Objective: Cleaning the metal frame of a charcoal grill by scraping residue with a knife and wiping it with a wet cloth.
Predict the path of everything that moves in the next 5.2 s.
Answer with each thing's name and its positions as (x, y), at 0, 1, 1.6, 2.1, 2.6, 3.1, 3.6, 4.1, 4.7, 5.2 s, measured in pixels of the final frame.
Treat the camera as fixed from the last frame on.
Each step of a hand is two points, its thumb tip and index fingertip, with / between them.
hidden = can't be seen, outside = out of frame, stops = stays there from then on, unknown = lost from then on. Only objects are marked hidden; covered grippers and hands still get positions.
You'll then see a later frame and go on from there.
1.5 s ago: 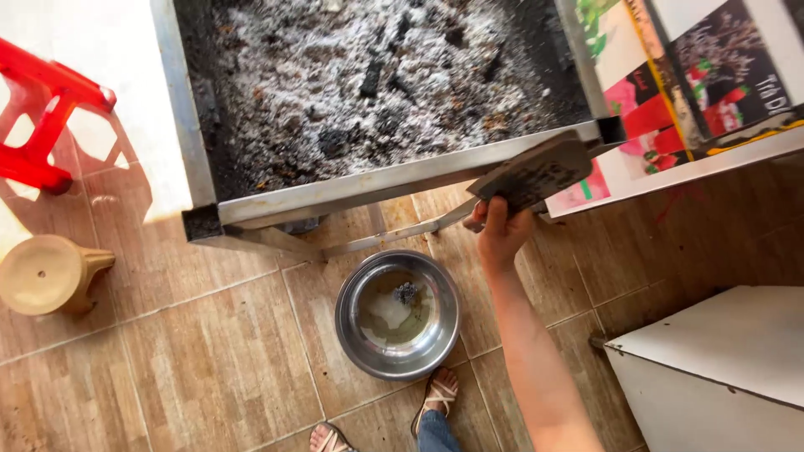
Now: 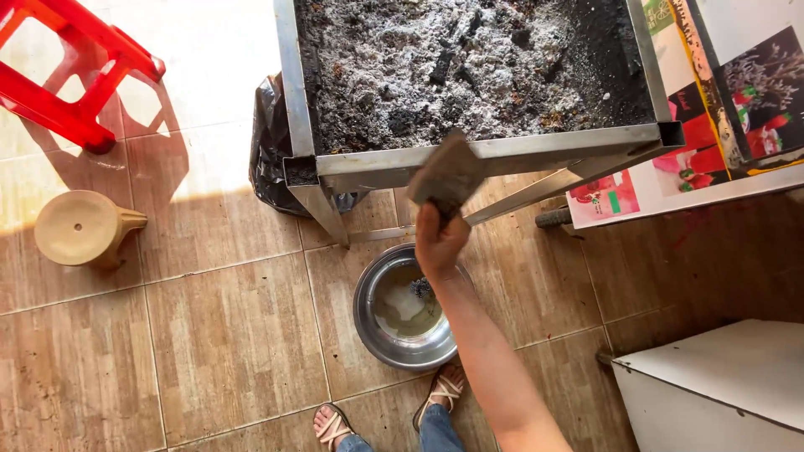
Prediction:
cleaver knife with wooden handle: (445, 182) (362, 203) (398, 183) (390, 250) (359, 215) (426, 205) (420, 204) (431, 206) (428, 208) (425, 211)
right hand: (426, 200)/(422, 220) (360, 209)/(361, 219) (373, 206)/(372, 222) (391, 287)/(399, 257) (359, 237)/(370, 212) (414, 225)/(430, 202) (416, 229)/(429, 205) stops

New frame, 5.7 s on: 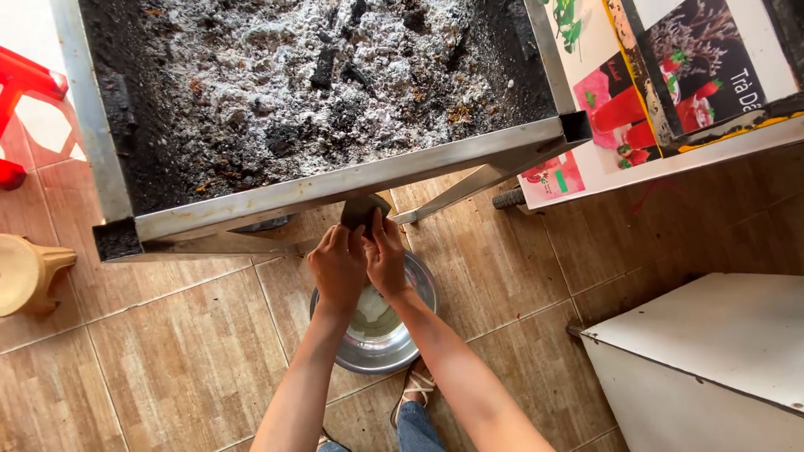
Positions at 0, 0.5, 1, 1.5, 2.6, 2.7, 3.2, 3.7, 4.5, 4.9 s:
cleaver knife with wooden handle: (366, 213) (366, 211) (387, 205) (377, 208) (442, 194) (435, 196) (425, 203) (440, 196) stops
left hand: (360, 228)/(351, 242) (360, 227)/(352, 238) (380, 226)/(369, 229) (370, 222)/(364, 235) (435, 207)/(426, 219) (433, 207)/(425, 218) (428, 212)/(420, 219) (436, 206)/(429, 215) (446, 205)/(439, 213) (439, 206)/(432, 214)
right hand: (365, 237)/(374, 211) (365, 235)/(375, 208) (374, 232)/(383, 208) (375, 228)/(385, 203) (429, 218)/(441, 192) (419, 222)/(429, 197) (411, 225)/(416, 203) (432, 214)/(441, 191) stops

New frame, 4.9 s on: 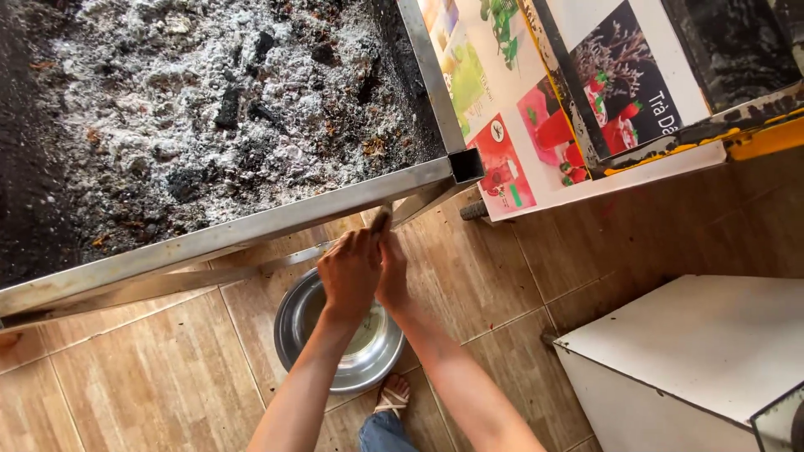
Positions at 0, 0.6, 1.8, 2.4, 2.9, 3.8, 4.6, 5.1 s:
cleaver knife with wooden handle: (381, 222) (311, 249) (302, 250) (314, 247) (317, 247) (320, 325) (302, 365) (233, 412)
left hand: (372, 236)/(364, 244) (309, 259)/(307, 272) (306, 260)/(302, 270) (312, 255)/(314, 264) (317, 257)/(315, 265) (322, 327)/(324, 342) (344, 430)/(351, 416) (261, 437)/(271, 438)
right hand: (368, 244)/(376, 219) (331, 260)/(323, 237) (327, 263)/(325, 239) (346, 249)/(330, 233) (342, 262)/(341, 239) (374, 351)/(375, 314) (346, 383)/(338, 393) (360, 385)/(360, 372)

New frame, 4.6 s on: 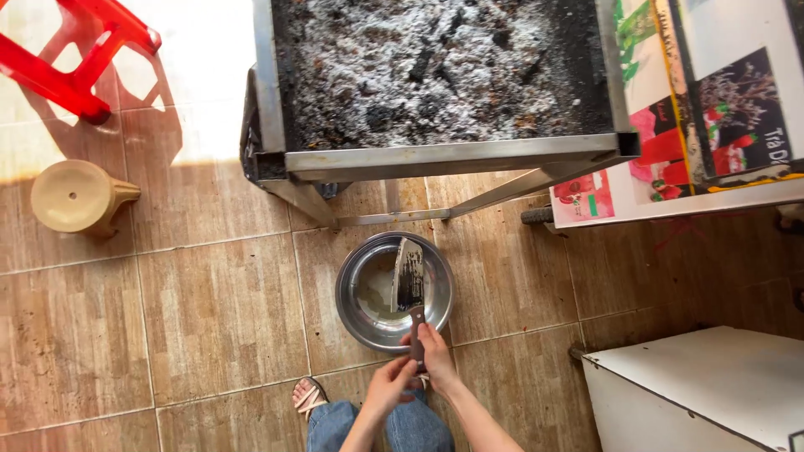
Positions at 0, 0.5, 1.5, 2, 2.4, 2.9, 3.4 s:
cleaver knife with wooden handle: (411, 291) (299, 335) (259, 297) (259, 297) hidden hidden hidden
round steel basin: (394, 293) (394, 293) (379, 306) (388, 309) (400, 313) (430, 324) (374, 220)
steel wool scrubber: (405, 271) (405, 271) (405, 271) (405, 271) (405, 271) (439, 234) (430, 223)
left hand: (414, 364)/(416, 356) (309, 366)/(316, 369) (330, 329)/(321, 329) unknown
right hand: (421, 326)/(411, 334) (403, 345)/(403, 335) (423, 341)/(424, 341) (443, 361)/(469, 337) (428, 402)/(414, 347) (489, 313)/(464, 271) (522, 260)/(490, 227)

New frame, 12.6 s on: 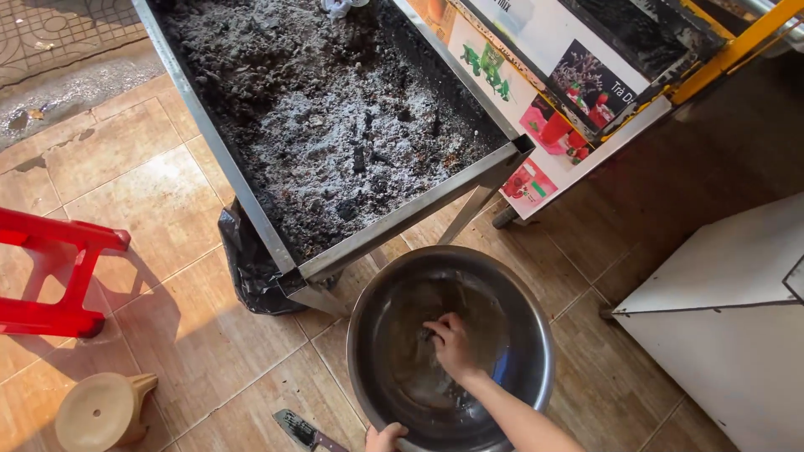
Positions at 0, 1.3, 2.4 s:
round steel basin: (448, 350) (434, 300) (441, 311)
steel wool scrubber: (428, 333) (449, 191) (427, 205)
left hand: (403, 429)/(397, 421) (391, 370)/(384, 357) (391, 377)/(389, 366)
right hand: (435, 334)/(426, 323) (471, 193)/(448, 176) (450, 209)/(422, 194)

